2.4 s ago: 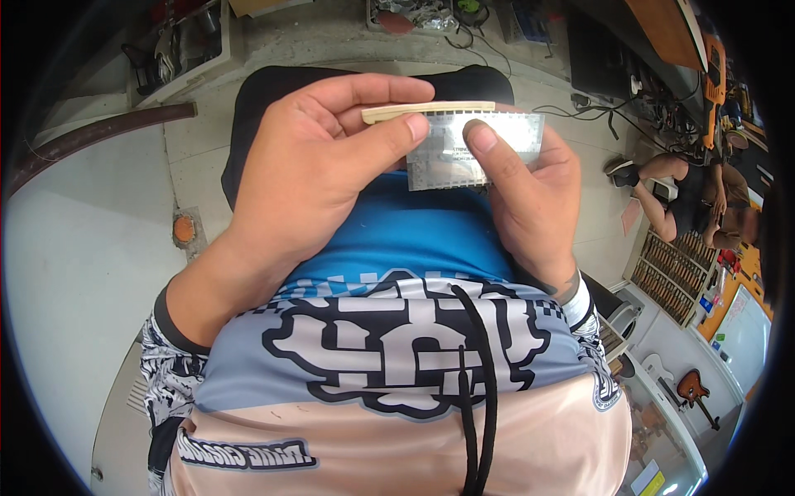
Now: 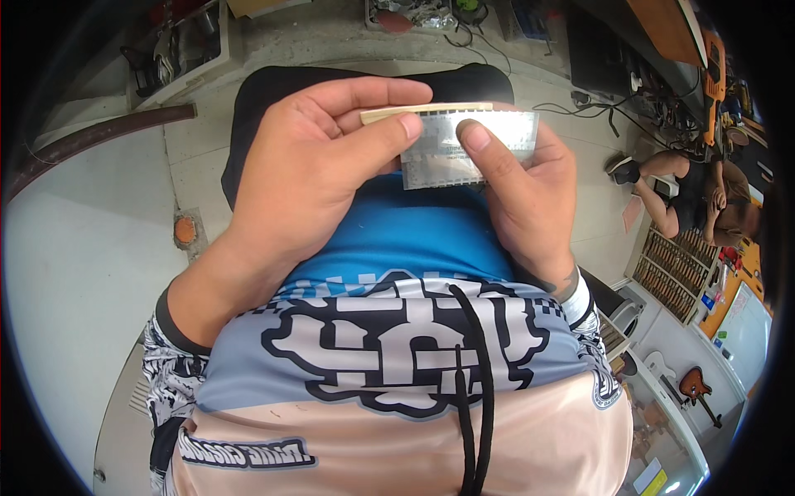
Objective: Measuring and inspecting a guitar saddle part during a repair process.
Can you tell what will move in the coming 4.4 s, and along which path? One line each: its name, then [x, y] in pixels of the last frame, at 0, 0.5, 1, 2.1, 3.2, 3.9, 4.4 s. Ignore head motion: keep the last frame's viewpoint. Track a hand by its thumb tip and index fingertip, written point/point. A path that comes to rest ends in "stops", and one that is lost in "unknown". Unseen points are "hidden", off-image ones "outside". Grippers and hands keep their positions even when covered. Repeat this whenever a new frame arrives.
cream guitar saddle: hidden [423, 109] [422, 105] [334, 68] [282, 4] outside hidden
notched metal gauge card: [470, 149] [468, 148] [466, 145] [488, 111] outside stops
right hand: [465, 127]/[462, 106] [464, 127]/[461, 106] [463, 123]/[461, 103] [500, 92]/[490, 75] outside outside unknown

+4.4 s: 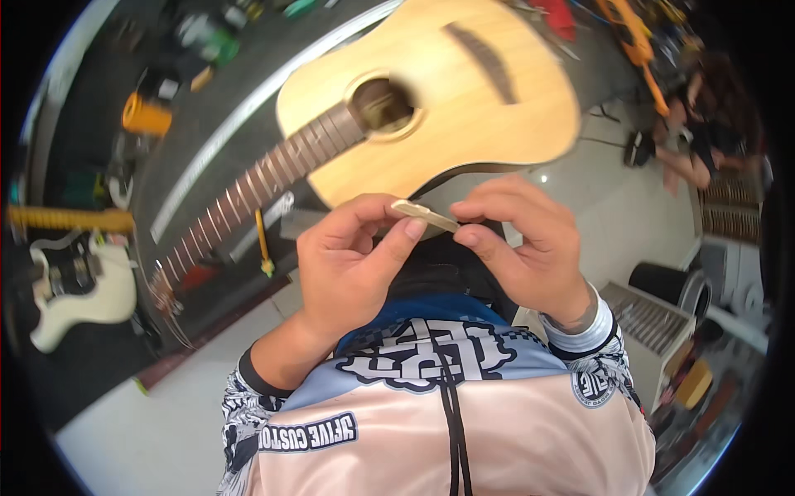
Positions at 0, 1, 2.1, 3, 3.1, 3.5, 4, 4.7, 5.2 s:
cream guitar saddle: [427, 216] [750, 300] hidden hidden hidden hidden [745, 367] [719, 405] [705, 424]
left hand: [417, 225]/[416, 200] [753, 293]/[753, 291] unknown
right hand: [463, 228]/[463, 205] [754, 299]/[748, 295] [751, 274]/[747, 274] [749, 301]/[746, 302] [751, 308]/[748, 309] [740, 335]/[737, 335] [721, 372]/[719, 372] [719, 407]/[718, 407] [704, 425]/[703, 425]

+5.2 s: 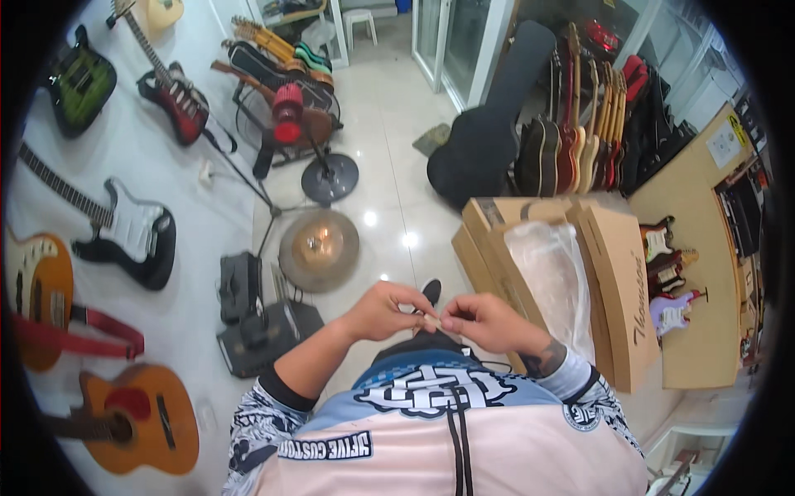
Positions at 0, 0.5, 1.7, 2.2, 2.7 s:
cream guitar saddle: [434, 320] [408, 84] hidden outside outside
left hand: [426, 323]/[430, 314] [401, 82]/[403, 79] unknown
right hand: [444, 320]/[442, 320] [409, 83]/[409, 89] [413, 7]/[414, 10] outside outside

